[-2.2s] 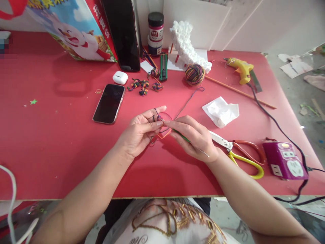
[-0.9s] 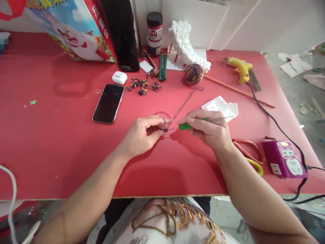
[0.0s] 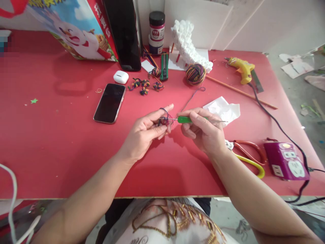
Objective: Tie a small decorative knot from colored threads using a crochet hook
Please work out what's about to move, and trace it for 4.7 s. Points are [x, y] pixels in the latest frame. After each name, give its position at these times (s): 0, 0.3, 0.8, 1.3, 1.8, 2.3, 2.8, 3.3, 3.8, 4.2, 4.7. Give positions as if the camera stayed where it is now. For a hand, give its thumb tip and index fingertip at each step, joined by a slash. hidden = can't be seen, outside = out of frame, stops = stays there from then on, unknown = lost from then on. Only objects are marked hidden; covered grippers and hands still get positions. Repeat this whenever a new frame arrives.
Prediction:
green-handled crochet hook: [191, 120] [191, 120] [190, 123] [181, 134] [190, 123] [205, 121] [199, 121] [191, 117] [193, 119] [186, 113] [176, 99]
multicolored thread with crocheted knot: [164, 121] [166, 120] [164, 117] [165, 118] [161, 116] [165, 125] [168, 129] [167, 122] [171, 130] [167, 126] [170, 123]
left hand: [171, 126]/[176, 106] [170, 117]/[175, 103] [171, 115]/[165, 94] [172, 115]/[165, 96] [169, 115]/[169, 97] [169, 126]/[176, 110] [175, 131]/[182, 114] [173, 122]/[177, 109] [180, 122]/[174, 134] [172, 117]/[169, 124] [174, 116]/[169, 117]
right hand: [189, 113]/[181, 116] [191, 113]/[182, 116] [189, 118]/[178, 115] [175, 132]/[167, 119] [188, 121]/[177, 115] [201, 115]/[191, 117] [198, 112]/[189, 119] [190, 109]/[183, 115] [185, 114]/[185, 121] [169, 126]/[172, 118] [168, 125]/[173, 126]

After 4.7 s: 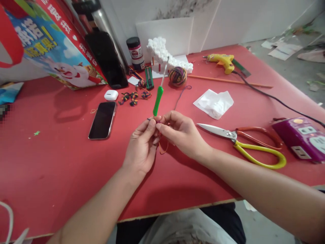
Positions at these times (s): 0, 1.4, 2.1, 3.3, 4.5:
green-handled crochet hook: [158, 100] [132, 103] [127, 106] [130, 107] [145, 106]
left hand: [160, 117]/[157, 119] [158, 122]/[153, 118] [151, 119]/[150, 118] [155, 119]/[151, 118] [157, 124]/[158, 121]
right hand: [151, 125]/[163, 127] [158, 126]/[162, 128] [154, 128]/[160, 128] [155, 127]/[160, 129] [148, 132]/[165, 122]

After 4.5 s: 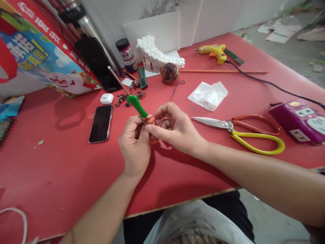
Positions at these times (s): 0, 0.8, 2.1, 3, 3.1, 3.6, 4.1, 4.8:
green-handled crochet hook: [137, 106] [130, 105] [124, 110] [129, 111] [129, 111] [128, 111] [126, 110] [125, 110]
left hand: [151, 122]/[151, 119] [149, 119]/[150, 118] [151, 117]/[144, 118] stops
right hand: [140, 130]/[158, 119] [158, 129]/[157, 123] [150, 131]/[152, 130] [148, 128]/[149, 131] [148, 127]/[149, 132] [149, 127]/[150, 131] stops

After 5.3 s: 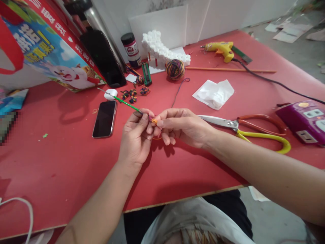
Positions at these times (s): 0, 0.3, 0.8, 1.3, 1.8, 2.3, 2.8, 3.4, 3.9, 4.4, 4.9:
green-handled crochet hook: [126, 104] [125, 104] [125, 103] [121, 102] [122, 102] [124, 103] [128, 102] [134, 98] [135, 98] [140, 97] [145, 97]
left hand: [153, 111]/[149, 113] [152, 112]/[147, 113] [154, 113]/[150, 113] [153, 113]/[150, 113] [153, 113]/[152, 114] [153, 113]/[153, 113] [153, 114]/[154, 114] [155, 114]/[158, 115] [159, 115]/[159, 115] [161, 115]/[161, 115] [162, 116]/[159, 118]
right hand: [156, 123]/[157, 125] [155, 127]/[156, 125] [156, 124]/[159, 125] [158, 126]/[158, 123] [156, 123]/[160, 124] [154, 120]/[162, 121] [157, 121]/[162, 119] [155, 121]/[164, 120] [153, 121]/[165, 121] [152, 124]/[165, 123] [154, 120]/[164, 119]

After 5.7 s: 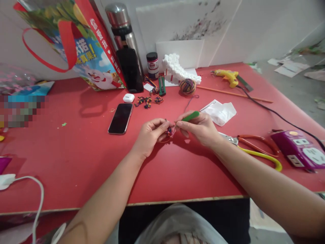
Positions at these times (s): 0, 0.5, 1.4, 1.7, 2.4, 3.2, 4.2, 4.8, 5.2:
green-handled crochet hook: [191, 117] [195, 117] [194, 125] [196, 122] [201, 124] [189, 137] [194, 130] [198, 121] [194, 119]
multicolored thread with crocheted knot: [170, 130] [168, 124] [168, 125] [169, 125] [170, 127] [167, 125] [168, 126] [170, 128] [170, 123]
left hand: [175, 121]/[173, 127] [172, 125]/[168, 118] [172, 124]/[169, 119] [175, 127]/[171, 119] [173, 126]/[170, 118] [168, 126]/[168, 119] [171, 125]/[169, 117] [172, 127]/[172, 118] [173, 125]/[172, 117]
right hand: [176, 123]/[177, 123] [178, 120]/[183, 117] [177, 123]/[177, 123] [180, 121]/[179, 120] [183, 124]/[180, 127] [175, 133]/[166, 130] [178, 128]/[172, 133] [180, 121]/[180, 127] [181, 117]/[179, 118]

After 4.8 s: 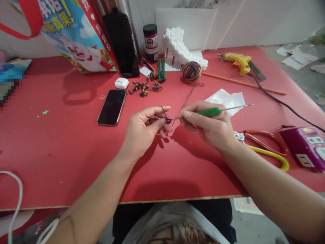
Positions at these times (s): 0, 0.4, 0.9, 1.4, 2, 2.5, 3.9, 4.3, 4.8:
green-handled crochet hook: [205, 113] [201, 111] [198, 116] [192, 126] [197, 121] [198, 123] [197, 130] [191, 125] [194, 123]
multicolored thread with crocheted knot: [169, 121] [169, 115] [169, 117] [169, 118] [171, 116] [171, 118] [170, 122] [171, 118] [167, 115]
left hand: [171, 119]/[172, 109] [173, 117]/[172, 108] [174, 114]/[168, 100] [175, 115]/[170, 98] [164, 106]/[165, 107] [170, 121]/[163, 112] [180, 117]/[175, 123] [178, 117]/[172, 112] [174, 113]/[168, 104]
right hand: [182, 113]/[181, 120] [184, 107]/[180, 109] [180, 111]/[175, 111] [173, 122]/[166, 117] [179, 116]/[169, 113] [180, 118]/[170, 114] [176, 125]/[166, 121] [177, 122]/[166, 116] [181, 118]/[170, 117]

